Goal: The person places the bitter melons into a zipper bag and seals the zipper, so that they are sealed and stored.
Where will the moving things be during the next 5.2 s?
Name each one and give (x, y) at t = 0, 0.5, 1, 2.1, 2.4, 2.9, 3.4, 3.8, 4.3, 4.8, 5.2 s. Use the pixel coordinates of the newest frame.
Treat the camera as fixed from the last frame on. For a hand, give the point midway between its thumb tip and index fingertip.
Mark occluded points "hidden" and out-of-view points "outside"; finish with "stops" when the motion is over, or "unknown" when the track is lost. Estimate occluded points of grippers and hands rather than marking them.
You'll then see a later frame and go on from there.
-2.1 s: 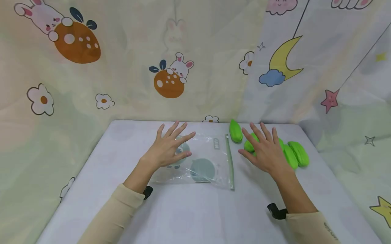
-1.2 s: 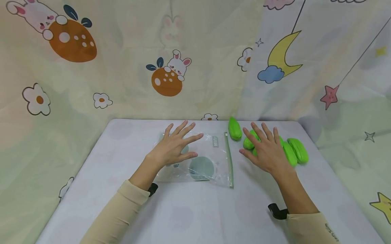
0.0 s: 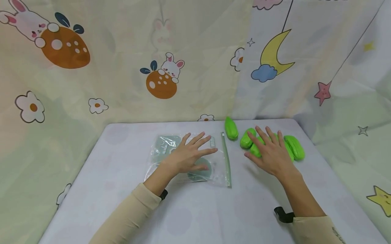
left hand: (214, 160) (223, 167) (229, 170) (231, 177) (232, 179) (230, 178) (228, 178) (222, 175) (221, 172) (219, 170) (218, 169)
right hand: (250, 144) (250, 148) (252, 149) (256, 153) (258, 151) (257, 150) (257, 151) (252, 149) (243, 148) (234, 148) (229, 148)

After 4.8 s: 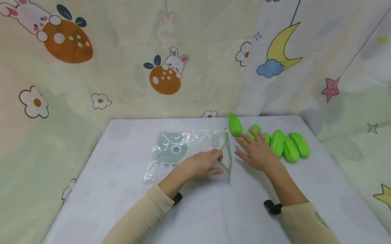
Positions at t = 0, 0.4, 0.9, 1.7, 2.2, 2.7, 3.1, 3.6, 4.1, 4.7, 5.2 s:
left hand: (224, 168) (222, 167) (220, 168) (218, 171) (214, 170) (213, 162) (211, 158) stops
right hand: (238, 146) (233, 146) (228, 150) (227, 154) (226, 155) (227, 155) (227, 155) (227, 155) (228, 151) (246, 139) (262, 140)

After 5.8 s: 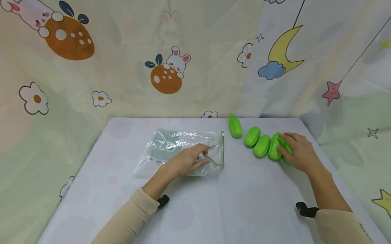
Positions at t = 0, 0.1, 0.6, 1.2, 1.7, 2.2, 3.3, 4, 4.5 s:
green bitter melon: (300, 147) (300, 147) (300, 147) (300, 147) (300, 147) (300, 147) (303, 145) (299, 134) (285, 132)
right hand: (282, 142) (284, 142) (293, 142) (303, 141) (305, 142) (303, 143) (309, 144) (304, 137) (292, 136)

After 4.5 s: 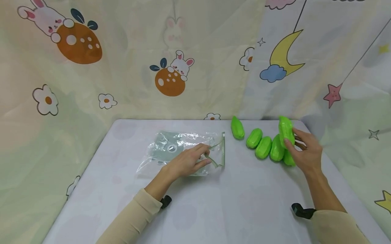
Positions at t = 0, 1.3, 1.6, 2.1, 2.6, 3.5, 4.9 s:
green bitter melon: (287, 132) (254, 141) (247, 139) (235, 144) (231, 148) (227, 147) (218, 147)
right hand: (294, 137) (262, 144) (254, 144) (242, 148) (237, 150) (231, 149) (228, 149)

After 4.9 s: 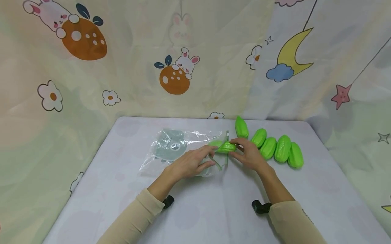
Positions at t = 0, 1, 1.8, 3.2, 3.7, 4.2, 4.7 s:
right hand: (232, 149) (240, 145) (261, 145) (287, 151) (292, 150) (293, 151) (295, 155)

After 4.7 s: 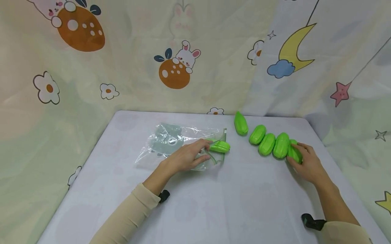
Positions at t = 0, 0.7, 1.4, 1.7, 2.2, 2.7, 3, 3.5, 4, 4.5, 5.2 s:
green bitter melon: (294, 152) (300, 145) (285, 138) (278, 137) (269, 137) (262, 138) (255, 140) (247, 145) (238, 147) (236, 149) (230, 151)
right hand: (294, 151) (301, 146) (287, 142) (280, 143) (271, 144) (264, 144) (259, 144) (250, 149) (243, 152) (242, 153) (236, 155)

